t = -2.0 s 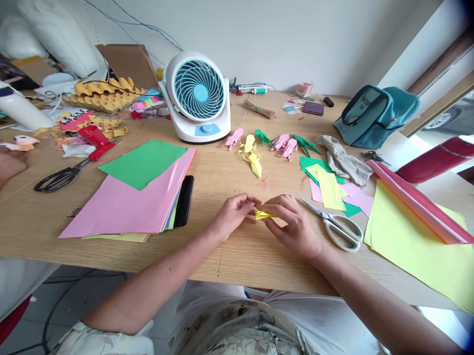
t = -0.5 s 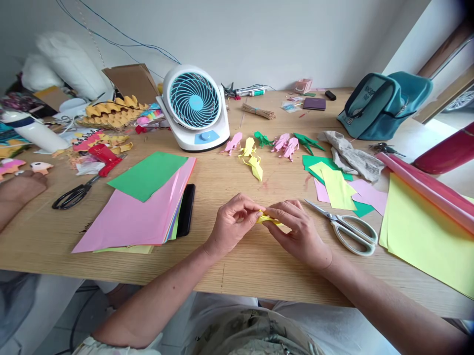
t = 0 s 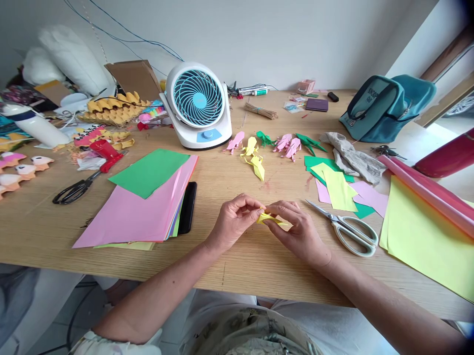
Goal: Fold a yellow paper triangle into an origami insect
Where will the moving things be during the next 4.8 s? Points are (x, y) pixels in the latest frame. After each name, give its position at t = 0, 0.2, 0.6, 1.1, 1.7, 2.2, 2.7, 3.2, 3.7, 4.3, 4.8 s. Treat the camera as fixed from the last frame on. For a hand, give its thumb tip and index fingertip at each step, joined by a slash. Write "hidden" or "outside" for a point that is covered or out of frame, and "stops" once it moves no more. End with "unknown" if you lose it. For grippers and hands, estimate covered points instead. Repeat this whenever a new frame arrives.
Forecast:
yellow folded origami paper: (267, 218) (266, 218) (270, 220) (271, 218) (272, 220) (271, 220) (272, 220) (274, 219) (269, 211) (272, 238) (270, 239)
left hand: (266, 211)/(264, 211) (267, 211)/(265, 213) (269, 213)/(267, 216) (266, 213)/(269, 215) (266, 216)/(269, 216) (265, 215)/(269, 217) (264, 216)/(268, 217) (267, 220)/(269, 218) (258, 210)/(259, 211) (267, 259)/(271, 263) (269, 267)/(267, 272)
right hand: (269, 221)/(261, 215) (268, 220)/(261, 214) (268, 220)/(270, 218) (266, 219)/(271, 221) (267, 218)/(272, 221) (266, 218)/(272, 223) (264, 221)/(272, 222) (266, 218)/(273, 222) (271, 215)/(270, 205) (284, 230)/(272, 225) (271, 222)/(271, 225)

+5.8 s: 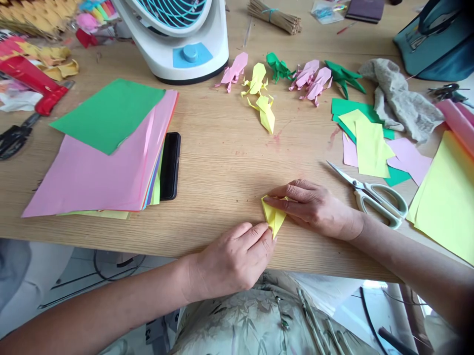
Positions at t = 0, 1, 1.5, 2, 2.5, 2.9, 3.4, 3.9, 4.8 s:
left hand: (268, 254)/(277, 243) (264, 258)/(276, 241) (263, 263)/(276, 247) (249, 216)/(270, 204) (251, 220)/(270, 213) (253, 223)/(270, 217) (255, 228)/(273, 222) (254, 231)/(271, 228) (256, 235)/(271, 234)
right hand: (283, 210)/(263, 206) (289, 221)/(261, 211) (292, 220)/(261, 213) (289, 222)/(261, 217) (291, 232)/(266, 223) (289, 238)/(270, 230) (291, 239)/(272, 232) (291, 238)/(272, 234) (292, 241)/(275, 237)

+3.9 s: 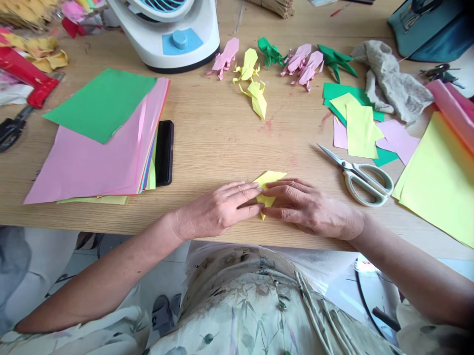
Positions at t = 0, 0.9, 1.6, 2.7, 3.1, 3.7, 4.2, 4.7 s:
left hand: (246, 211)/(262, 209) (248, 214)/(263, 214) (246, 209)/(260, 209) (253, 239)/(261, 198) (257, 225)/(257, 183) (266, 220)/(272, 180) (283, 175)/(296, 146) (281, 160)/(288, 133)
right hand: (281, 216)/(263, 213) (282, 218)/(266, 216) (278, 234)/(260, 218) (278, 233)/(260, 219) stops

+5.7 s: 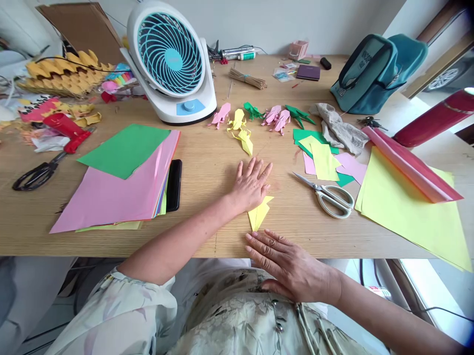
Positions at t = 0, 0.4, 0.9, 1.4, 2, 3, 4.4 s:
yellow folded origami paper: (258, 212) (257, 213) (259, 214) (255, 210) (257, 209) (265, 163) (264, 169)
right hand: (262, 289)/(245, 251) (265, 252)/(258, 218) (270, 262)/(255, 252) (261, 220)/(252, 221) (261, 208)/(266, 204) (270, 159)/(272, 166) (270, 162)/(268, 157)

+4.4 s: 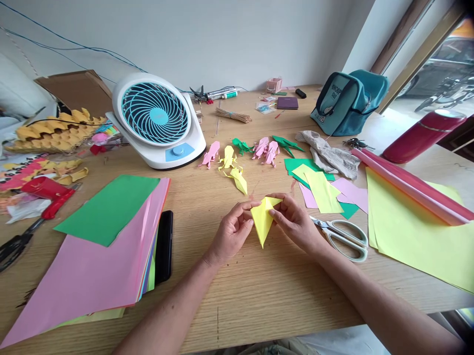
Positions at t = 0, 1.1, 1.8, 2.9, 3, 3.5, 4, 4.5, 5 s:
yellow folded origami paper: (264, 217) (257, 224) (263, 233) (264, 236) (264, 236) (261, 241) (264, 245) stops
left hand: (254, 221)/(260, 207) (252, 217)/(252, 217) (252, 229)/(259, 230) (254, 230)/(252, 235) (253, 230)/(252, 234) (259, 252)/(253, 226) (261, 241)/(264, 237) (261, 235)/(260, 237) (262, 235)/(260, 233)
right hand: (269, 210)/(265, 201) (268, 227)/(262, 213) (273, 227)/(267, 232) (274, 225)/(277, 228) (273, 226)/(277, 230) (274, 237)/(271, 238) (274, 239)/(273, 239) (273, 232)/(277, 236) (270, 234)/(276, 235)

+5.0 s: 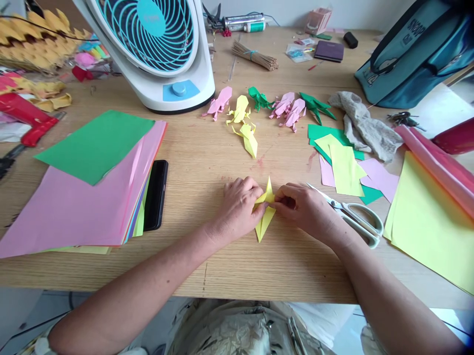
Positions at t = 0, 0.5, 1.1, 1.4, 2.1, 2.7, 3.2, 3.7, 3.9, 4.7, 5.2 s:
yellow folded origami paper: (265, 211) (264, 209) (264, 205) (264, 202) stops
left hand: (264, 203)/(262, 202) (264, 201)/(260, 199) (264, 248)/(279, 239) (259, 237)/(271, 223) (252, 236)/(265, 223) (250, 236)/(264, 225) (253, 236)/(262, 226) (257, 236)/(265, 225) stops
right hand: (273, 204)/(279, 206) (276, 202)/(278, 203) (276, 200)/(268, 196) (277, 199)/(267, 195) (281, 196)/(271, 193) (282, 197)/(272, 195) (283, 220)/(273, 215) (277, 218)/(265, 200) (274, 218)/(263, 195) (278, 215)/(264, 190) (270, 199)/(265, 178)

